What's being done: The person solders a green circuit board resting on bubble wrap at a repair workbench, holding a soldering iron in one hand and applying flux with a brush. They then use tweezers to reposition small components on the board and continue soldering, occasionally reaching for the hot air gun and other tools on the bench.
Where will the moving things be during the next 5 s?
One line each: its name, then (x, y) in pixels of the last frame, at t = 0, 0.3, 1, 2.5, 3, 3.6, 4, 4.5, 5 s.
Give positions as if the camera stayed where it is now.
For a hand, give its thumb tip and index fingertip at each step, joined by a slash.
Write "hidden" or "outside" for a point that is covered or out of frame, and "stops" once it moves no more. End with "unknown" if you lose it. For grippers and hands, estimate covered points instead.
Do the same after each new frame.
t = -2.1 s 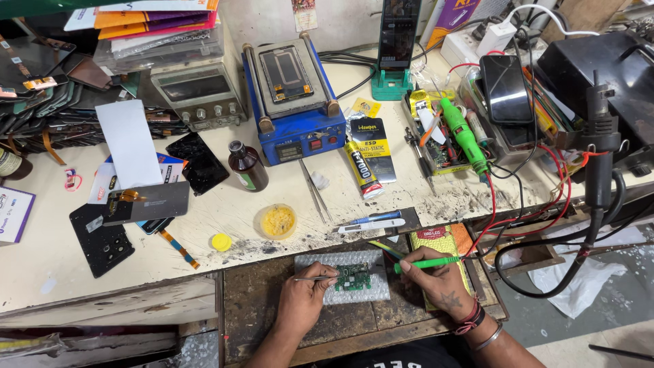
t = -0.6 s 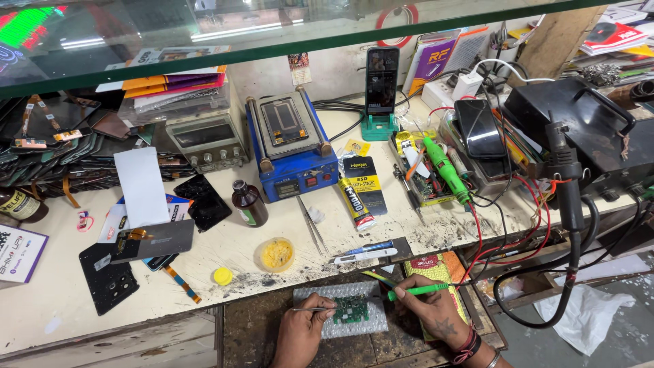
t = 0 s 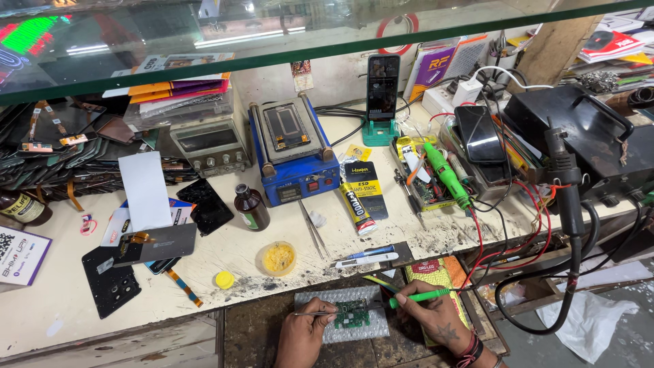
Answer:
green-handled soldering iron: (421, 296) (420, 296) (422, 294) (440, 312) (438, 309) (429, 299) (428, 294) stops
metal tweezers: (315, 314) (314, 314) (315, 313) (321, 334) (321, 332) (323, 316) stops
left hand: (332, 314)/(329, 312) (332, 313)/(329, 312) (332, 312)/(330, 311) (342, 330)/(337, 326) (341, 328)/(340, 325) (340, 316)/(340, 314) stops
right hand: (400, 298)/(398, 301) (399, 297)/(398, 300) (400, 294)/(398, 298) (424, 311)/(425, 313) (423, 309)/(422, 310) (416, 299)/(413, 301) (415, 296)/(412, 297) stops

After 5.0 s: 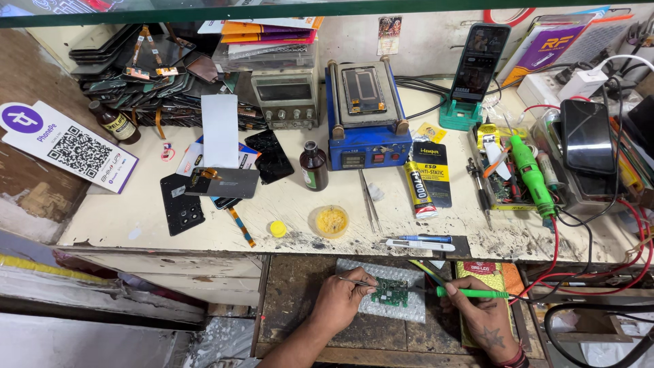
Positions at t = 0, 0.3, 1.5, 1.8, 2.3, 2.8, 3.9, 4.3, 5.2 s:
green-handled soldering iron: (465, 292) (464, 292) (453, 288) (457, 290) (465, 287) (460, 286) (469, 301) (478, 308) (478, 310)
right hand: (451, 289)/(447, 290) (450, 288)/(445, 290) (436, 282)/(432, 284) (440, 283)/(436, 285) (444, 281)/(441, 283) (440, 280)/(436, 283) (451, 294)/(448, 297) (460, 302)/(460, 305) (461, 303)/(460, 305)

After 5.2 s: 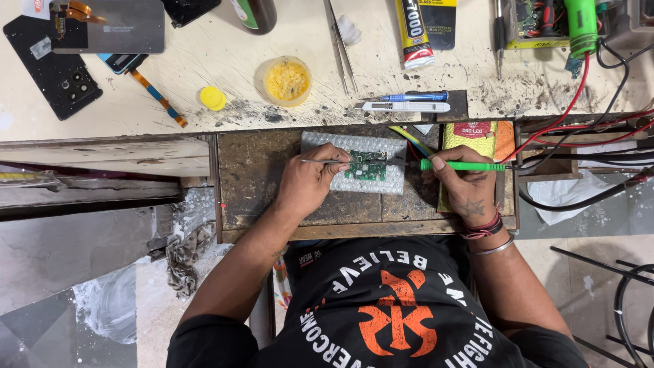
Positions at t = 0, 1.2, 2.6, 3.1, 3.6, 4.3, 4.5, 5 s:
green-handled soldering iron: (453, 166) (451, 166) (469, 170) (466, 185) (507, 202) outside outside outside
metal tweezers: (325, 162) (325, 163) (324, 167) (319, 179) (303, 184) (298, 180) (300, 178) (316, 160)
left hand: (346, 163)/(343, 157) (346, 163)/(342, 159) (345, 166)/(341, 161) (341, 178)/(337, 173) (327, 180)/(327, 177) (324, 177)/(320, 172) (324, 176)/(320, 171) (329, 169)/(321, 158)
right hand: (437, 160)/(435, 162) (437, 161)/(436, 162) (461, 160)/(457, 165) (446, 182)/(448, 178) (497, 200)/(494, 188) outside outside outside

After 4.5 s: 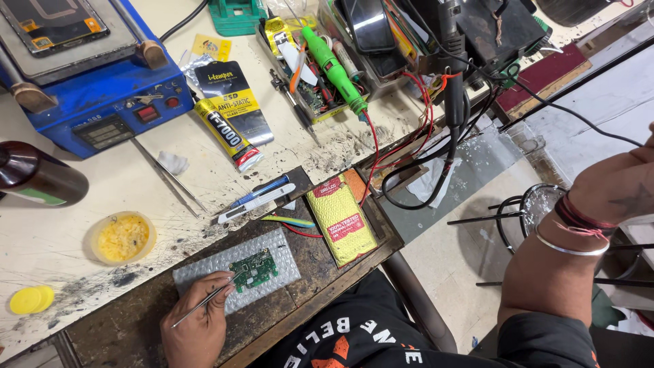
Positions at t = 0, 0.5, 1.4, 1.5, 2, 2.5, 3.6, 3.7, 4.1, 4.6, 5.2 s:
green-handled soldering iron: (543, 176) (653, 142) outside outside (480, 94) (249, 241) (151, 314) (140, 316) (76, 339) outside outside
metal tweezers: (202, 303) (213, 273) (223, 244) (223, 244) (230, 246) (241, 270) stops
left hand: (230, 284)/(223, 281) (232, 274)/(218, 266) (233, 263)/(220, 253) (234, 263)/(219, 254) (236, 272)/(223, 262) (281, 302)/(265, 271) (155, 317)/(171, 291) (140, 323)/(153, 296) (80, 348)/(75, 323) (9, 362)/(10, 347) outside
right hand: outside/(647, 138) outside/(631, 161) (616, 103)/(614, 99) (626, 89)/(623, 83) (486, 117)/(490, 90) (296, 247)/(263, 225) (338, 113)/(342, 106) (348, 109)/(348, 101) (335, 128)/(326, 115) (297, 156)/(302, 125) (291, 133)/(290, 128)

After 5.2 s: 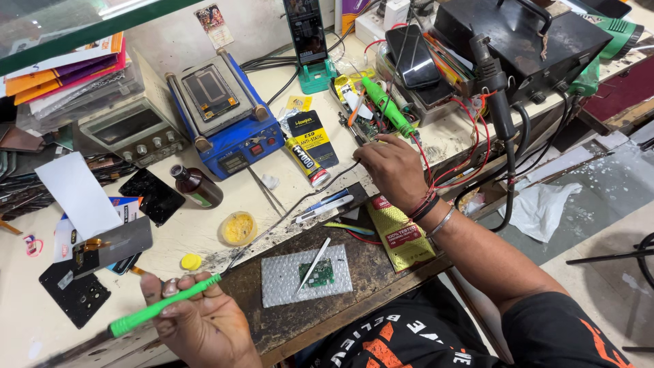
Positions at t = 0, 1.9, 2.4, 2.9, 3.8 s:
green-handled soldering iron: (153, 311) hidden hidden hidden (489, 183)
right hand: (360, 160)/(359, 156) (350, 163)/(342, 153) (350, 149)/(344, 144) (356, 160)/(351, 144) (472, 219)/(474, 223)

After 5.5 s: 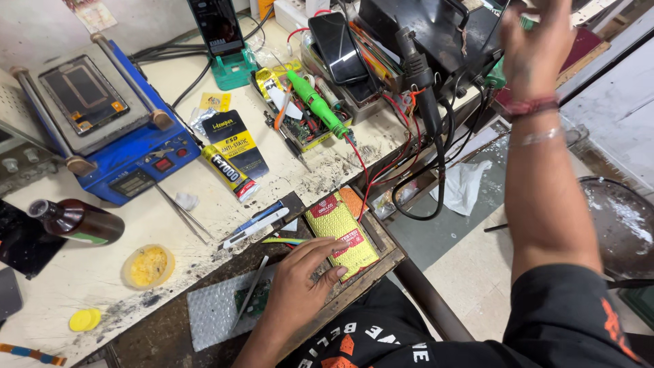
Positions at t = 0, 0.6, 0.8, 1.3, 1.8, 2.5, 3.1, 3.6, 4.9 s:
left hand: (349, 267)/(345, 243) (434, 145)/(419, 119) (419, 139)/(415, 130) (420, 87)/(417, 76) unknown
right hand: (500, 21)/(525, 10) (414, 104)/(427, 93) (438, 105)/(443, 92) (521, 48)/(497, 64) (583, 17)/(552, 35) (557, 84)/(535, 91) (498, 143)/(518, 135) (338, 150)/(337, 144) (353, 121)/(350, 106)

